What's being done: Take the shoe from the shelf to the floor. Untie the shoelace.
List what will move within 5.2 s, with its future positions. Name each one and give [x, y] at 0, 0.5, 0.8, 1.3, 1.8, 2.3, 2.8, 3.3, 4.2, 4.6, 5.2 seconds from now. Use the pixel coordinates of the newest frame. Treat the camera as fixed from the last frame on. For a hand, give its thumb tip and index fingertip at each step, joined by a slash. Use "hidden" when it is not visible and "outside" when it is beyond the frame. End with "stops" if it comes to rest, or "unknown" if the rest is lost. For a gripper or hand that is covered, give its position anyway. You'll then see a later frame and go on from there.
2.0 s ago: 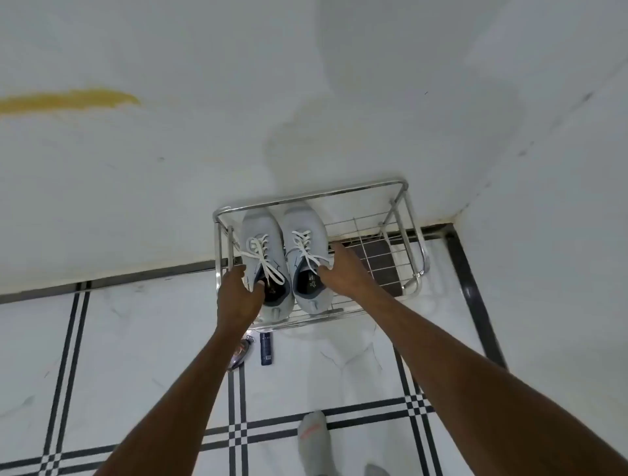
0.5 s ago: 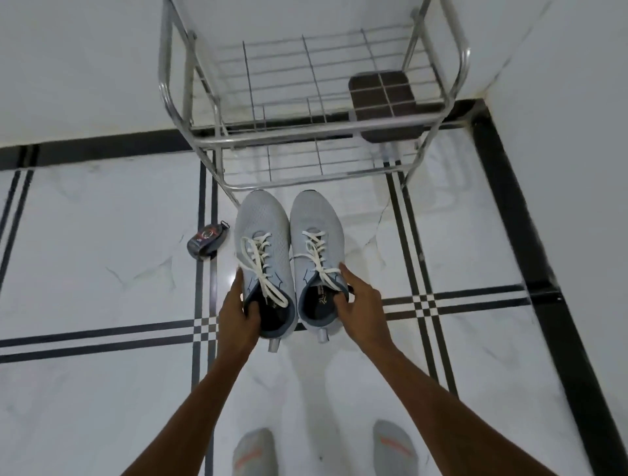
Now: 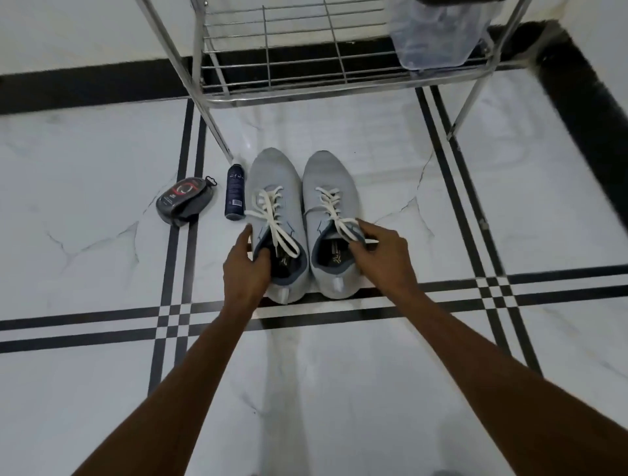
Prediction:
grey sneaker: [277, 226] [273, 227] [271, 242] [274, 265] [281, 301] [282, 311] [263, 320] [277, 327] [276, 330] [276, 326] [276, 322]
grey sneaker: [332, 224] [325, 237] [324, 250] [333, 271] [351, 302] [351, 319] stops
white shoelace: [271, 218] [269, 209] [267, 222] [272, 248] [278, 282] [276, 294] [257, 299] [271, 301] [273, 300] [278, 297] [275, 294]
left hand: [263, 249]/[249, 226] [260, 242]/[245, 221] [263, 255]/[245, 236] [264, 286]/[246, 260] [276, 327]/[252, 294] [267, 297]/[268, 293] [188, 308]/[211, 310] [220, 312]/[231, 312] [274, 334]/[266, 324] [272, 332]/[259, 325] [252, 325]/[261, 319]
right hand: [352, 243]/[354, 221] [346, 242]/[343, 219] [348, 252]/[347, 231] [358, 274]/[353, 250] [376, 293]/[374, 284] [279, 320]/[291, 305] [309, 300]/[303, 308] [266, 330]/[288, 319] [298, 305]/[299, 312] [349, 241]/[360, 224] [308, 313]/[309, 324]

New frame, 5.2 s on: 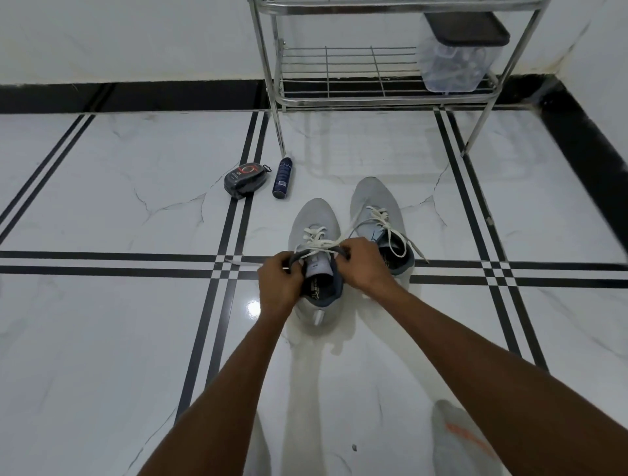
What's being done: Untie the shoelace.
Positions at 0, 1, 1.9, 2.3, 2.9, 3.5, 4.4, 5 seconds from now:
left hand: [296, 263]/[303, 261] [274, 239]/[239, 239] [322, 260]/[319, 249] [273, 225]/[255, 214] [316, 251]/[296, 247] [300, 253]/[300, 257] [294, 253]/[293, 257] [303, 253]/[306, 236]
right hand: [341, 257]/[342, 263] [336, 238]/[362, 218] [333, 259]/[339, 262] [332, 253]/[343, 263] [330, 255]/[327, 243] [325, 244]/[324, 233] [350, 213]/[374, 191] [330, 255]/[334, 251]

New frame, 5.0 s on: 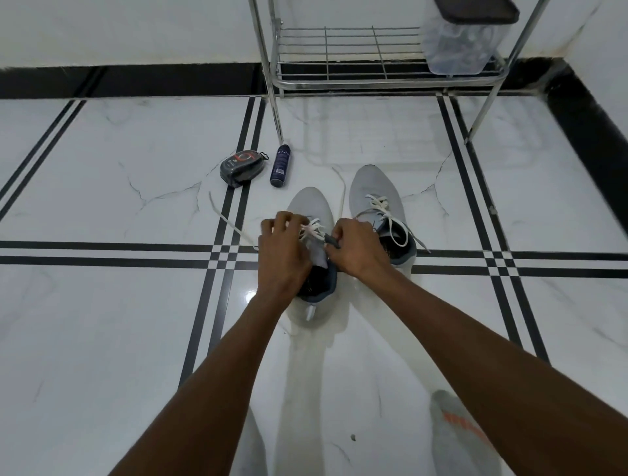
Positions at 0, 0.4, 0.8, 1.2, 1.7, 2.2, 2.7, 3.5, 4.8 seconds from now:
grey sneaker: [315, 254] [312, 255] [313, 254] [315, 255] [314, 255] [320, 261] [317, 265] [312, 263] [313, 267]
left hand: [302, 243]/[305, 225] [285, 229]/[265, 206] [266, 213]/[265, 209] [298, 228]/[300, 228] [297, 238]/[296, 244] [298, 241]/[299, 249] [297, 244]/[296, 252] [293, 245]/[289, 246] [308, 248]/[312, 238]
right hand: [329, 245]/[334, 240] [330, 242]/[335, 253] [330, 236]/[335, 248] [331, 237]/[335, 251] [326, 241]/[317, 225] [310, 250]/[309, 242] [314, 249]/[314, 243] [340, 210]/[363, 188] [322, 252]/[334, 261]

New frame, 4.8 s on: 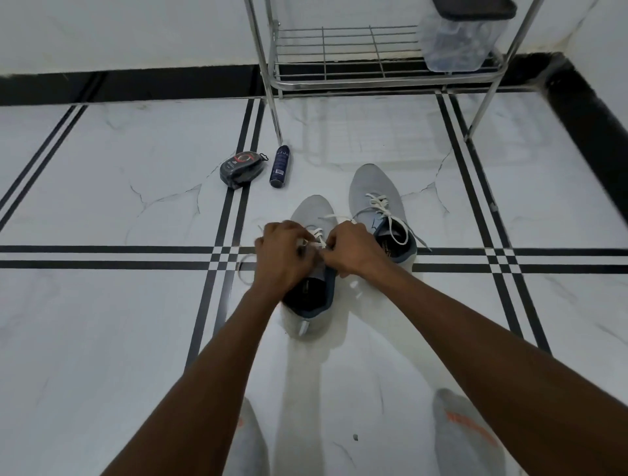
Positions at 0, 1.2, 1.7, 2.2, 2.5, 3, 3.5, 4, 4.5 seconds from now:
left hand: [308, 247]/[311, 238] [298, 243]/[297, 250] [302, 245]/[303, 252] [296, 247]/[297, 255] [295, 244]/[295, 255] [293, 248]/[292, 258] [290, 247]/[296, 232] [270, 228]/[267, 226] [246, 214]/[242, 215]
right hand: [321, 251]/[333, 261] [325, 253]/[316, 236] [321, 242]/[320, 232] [313, 242]/[315, 236] [373, 194]/[373, 194] [361, 201]/[362, 195] [334, 254]/[338, 248] [329, 255]/[335, 259] [330, 254]/[338, 262]

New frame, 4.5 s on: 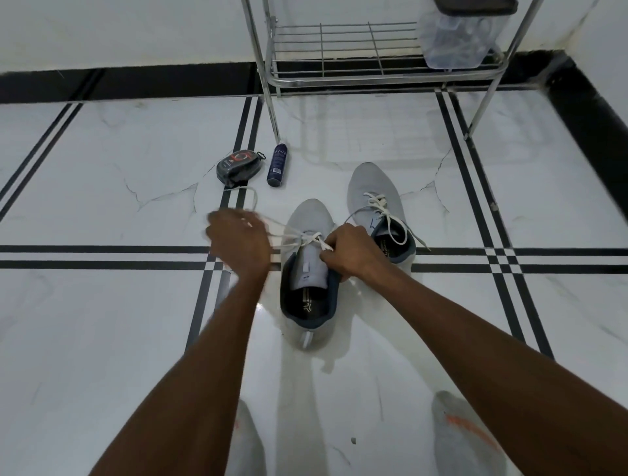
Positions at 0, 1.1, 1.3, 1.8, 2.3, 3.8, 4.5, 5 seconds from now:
white shoelace: [302, 238] [287, 246] [304, 240] [259, 232] [261, 231] [260, 228] [300, 241] [315, 239]
left hand: [243, 213]/[238, 214] [232, 217]/[218, 221] [299, 233]/[272, 228] [296, 245]/[296, 250] [298, 250]/[301, 254] [290, 254]/[294, 257] [284, 259]/[291, 256] [285, 261]/[291, 262]
right hand: [327, 254]/[336, 262] [328, 256]/[335, 260] [327, 256]/[332, 256] [309, 240]/[307, 235] [313, 242]/[311, 235] [313, 258]/[309, 238] [312, 239]/[309, 223] [346, 200]/[344, 203]

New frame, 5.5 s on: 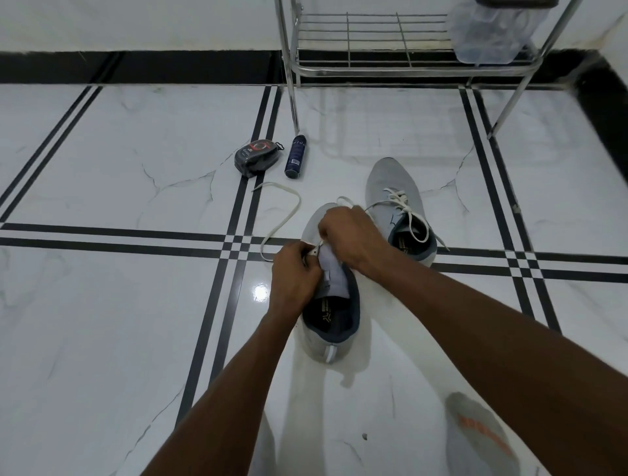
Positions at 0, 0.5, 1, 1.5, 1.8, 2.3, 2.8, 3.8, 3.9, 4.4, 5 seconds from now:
white shoelace: [318, 245] [317, 246] [317, 243] [321, 239] [329, 231] [330, 234] [351, 245] [331, 216] [334, 212] [334, 211] [314, 211]
left hand: [309, 255]/[314, 255] [311, 254]/[313, 258] [311, 252]/[312, 258] [307, 257]/[311, 269] [305, 256]/[309, 264] [305, 253]/[309, 254] [308, 259]/[312, 264] [309, 227]/[293, 209] [326, 247]/[322, 240] [333, 245]/[317, 240] [327, 249]/[317, 236]
right hand: [334, 232]/[329, 233] [334, 238]/[328, 244] [327, 241]/[324, 238] [321, 245]/[321, 226] [348, 205]/[343, 211] [350, 205]/[348, 210] [345, 181]/[343, 182] [337, 254]/[348, 264] [334, 251]/[347, 265] [331, 247]/[341, 263] [334, 251]/[342, 264]

